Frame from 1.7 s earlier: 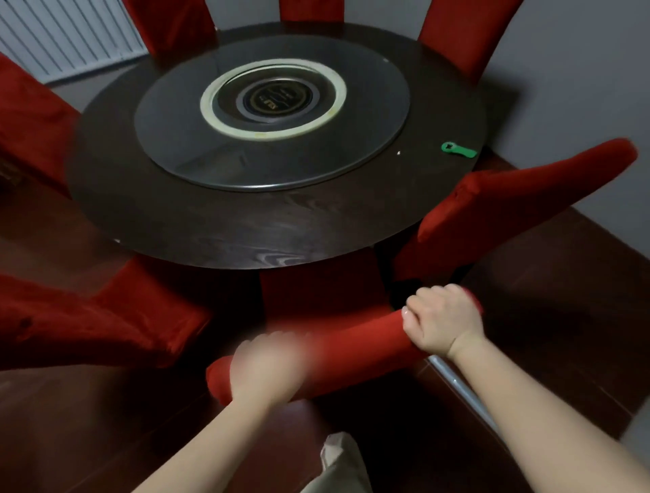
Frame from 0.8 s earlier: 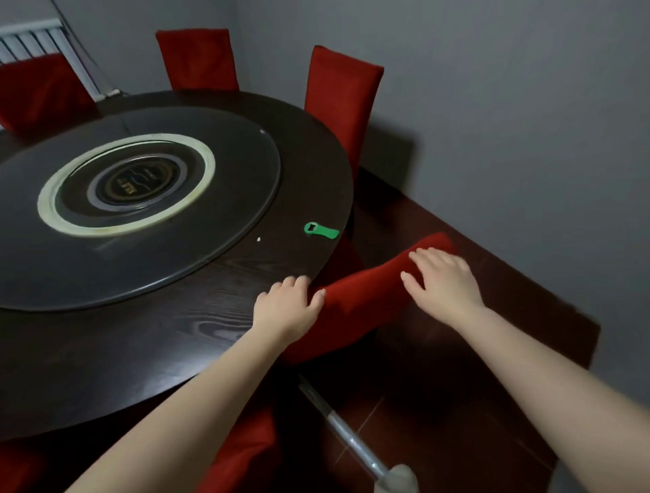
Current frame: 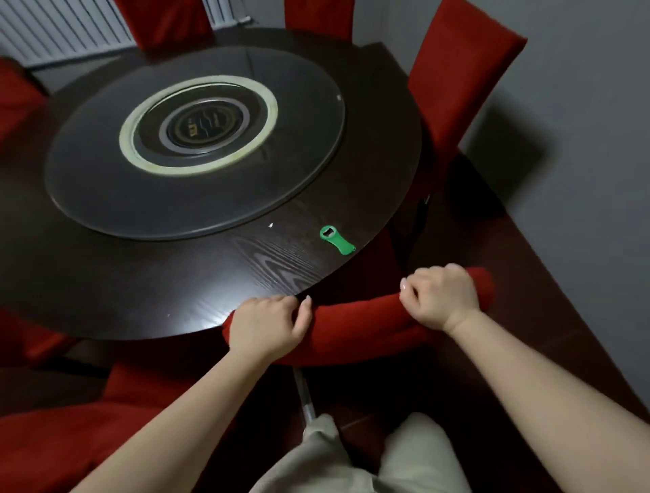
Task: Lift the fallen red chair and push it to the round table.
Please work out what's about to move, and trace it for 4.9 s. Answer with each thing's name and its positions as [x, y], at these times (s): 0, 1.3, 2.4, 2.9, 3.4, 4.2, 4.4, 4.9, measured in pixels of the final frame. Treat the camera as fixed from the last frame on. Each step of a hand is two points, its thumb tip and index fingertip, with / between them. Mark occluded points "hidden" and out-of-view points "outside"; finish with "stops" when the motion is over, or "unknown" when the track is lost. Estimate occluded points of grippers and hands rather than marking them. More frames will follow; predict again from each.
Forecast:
red covered chair: [355, 325] [464, 272] [452, 280] stops
left hand: [304, 300]/[281, 323] [466, 269]/[458, 298] [480, 282]/[464, 304] outside outside outside outside outside
right hand: [402, 279]/[417, 297] [503, 211]/[510, 215] [495, 218]/[483, 211] [383, 446]/[320, 387] outside outside outside outside

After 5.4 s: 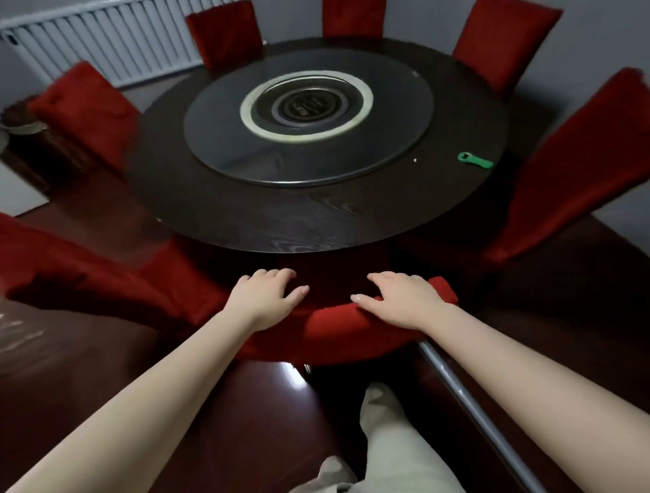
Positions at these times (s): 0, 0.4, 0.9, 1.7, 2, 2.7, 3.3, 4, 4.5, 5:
red covered chair: [335, 325] [333, 326] [327, 337] [328, 341] [324, 339] [326, 340] [328, 336] [523, 218] stops
left hand: [306, 284]/[293, 271] [292, 307]/[277, 329] [282, 313]/[264, 335] [285, 316]/[266, 339] [279, 319]/[257, 344] [280, 314]/[265, 337] [285, 316]/[268, 338] [373, 267]/[356, 253] outside outside
right hand: [354, 294]/[370, 277] [359, 294]/[381, 309] [352, 301]/[372, 315] [354, 305]/[373, 323] [349, 308]/[367, 319] [352, 307]/[371, 321] [358, 304]/[375, 315] [442, 292]/[457, 254] outside outside

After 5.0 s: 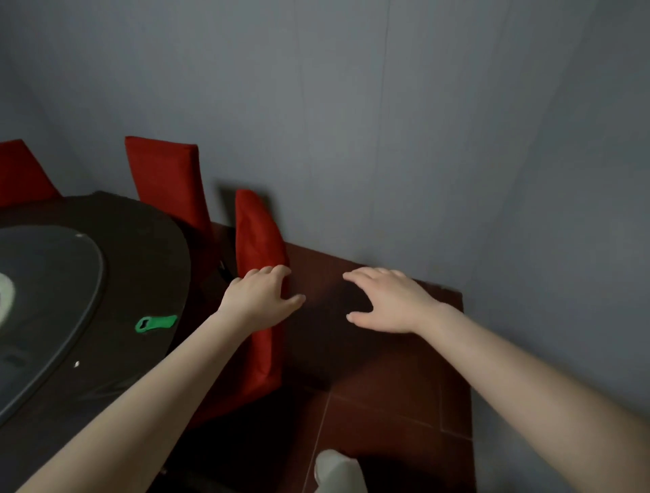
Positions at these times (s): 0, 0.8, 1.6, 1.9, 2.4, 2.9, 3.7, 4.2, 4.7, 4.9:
red covered chair: [259, 274] [259, 274] [255, 268] [257, 265] [249, 278] [257, 279] [258, 280] [249, 297] [257, 290] [260, 287]
left hand: [304, 293]/[287, 267] [267, 201]/[246, 197] [247, 240]/[237, 264] [255, 245]/[272, 261] [236, 268]/[249, 282] [245, 267]/[259, 279] [251, 260]/[264, 279] [235, 280]/[241, 307] [243, 277]/[256, 296] [248, 271]/[260, 291]
right hand: [346, 312]/[343, 270] [289, 202]/[275, 185] [238, 216]/[244, 222] [238, 215]/[250, 211] [230, 224]/[243, 224] [239, 221]/[250, 223] [237, 220]/[247, 223] [232, 238]/[241, 239] [243, 228]/[255, 232] [247, 225]/[258, 231]

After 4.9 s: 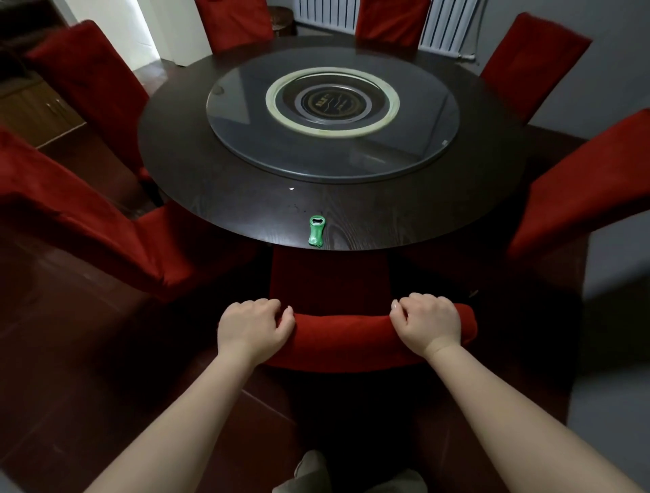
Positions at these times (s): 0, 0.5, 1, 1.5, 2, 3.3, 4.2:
red covered chair: [340, 333] [345, 331] [329, 319] [330, 321] [602, 187] stops
left hand: [288, 306]/[269, 326] [298, 301]/[280, 321] [278, 286]/[261, 305] [274, 287]/[255, 304] [320, 264]/[295, 262] outside outside
right hand: [397, 300]/[408, 322] [406, 291]/[417, 312] [384, 277]/[396, 298] [372, 285]/[386, 302] [403, 304]/[412, 261] outside outside

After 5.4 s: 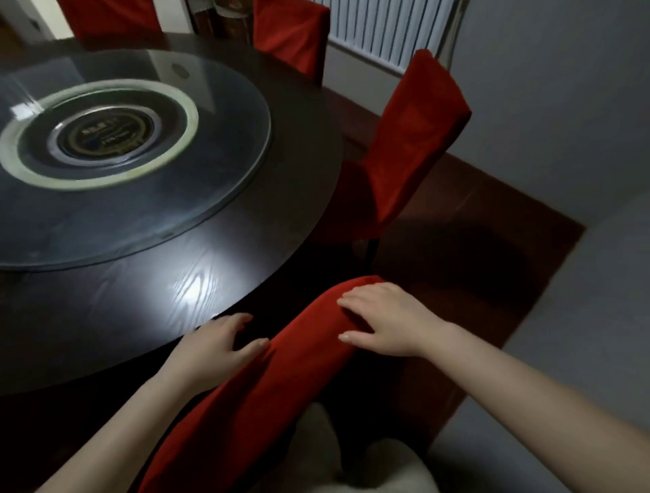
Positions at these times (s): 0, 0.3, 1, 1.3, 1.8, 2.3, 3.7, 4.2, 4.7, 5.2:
red covered chair: [269, 381] [269, 381] [290, 371] [275, 391] [257, 409] [268, 410] [267, 408] [261, 412] [348, 307] [348, 307]
left hand: [268, 335]/[252, 308] [259, 317]/[234, 300] [258, 410]/[240, 429] [225, 441]/[211, 451] [201, 459]/[190, 476] [204, 462]/[197, 480] [215, 455]/[205, 469] [207, 457]/[198, 467] [345, 269]/[318, 263] [496, 145]/[480, 118]
right hand: [339, 331]/[337, 294] [314, 323]/[310, 303] [324, 319]/[329, 312] [315, 338]/[333, 334] [302, 358]/[320, 352] [303, 361]/[327, 355] [310, 361]/[320, 351] [305, 365]/[313, 356] [403, 248]/[394, 231] [542, 158]/[533, 138]

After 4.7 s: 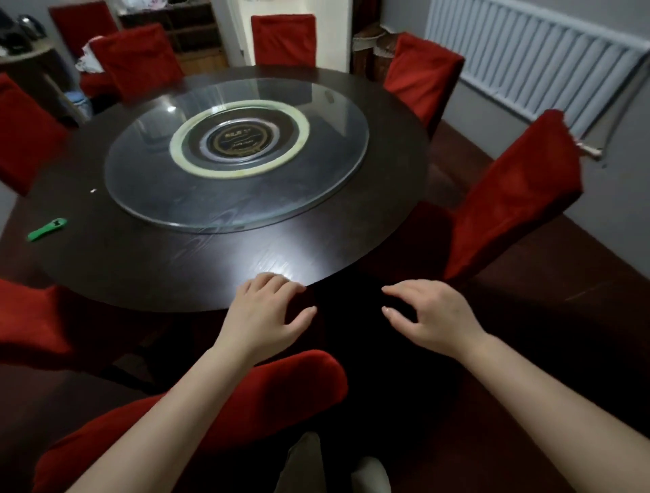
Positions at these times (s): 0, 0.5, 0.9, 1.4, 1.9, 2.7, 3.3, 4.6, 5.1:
red covered chair: [506, 205] [506, 205] [506, 205] [506, 205] [506, 205] [506, 205] [498, 196] [495, 215] [500, 216]
left hand: [312, 307]/[302, 293] [529, 236]/[523, 202] [592, 187]/[589, 159] [626, 138]/[621, 115] [640, 126]/[617, 108] [552, 128]/[524, 119] [545, 158]/[539, 179] [542, 182]/[539, 204] [551, 181]/[547, 207]
right hand: [387, 310]/[388, 291] [595, 268]/[597, 242] outside outside outside [594, 109]/[571, 97] [551, 134]/[528, 143] [539, 156]/[540, 155] [547, 148]/[549, 152]

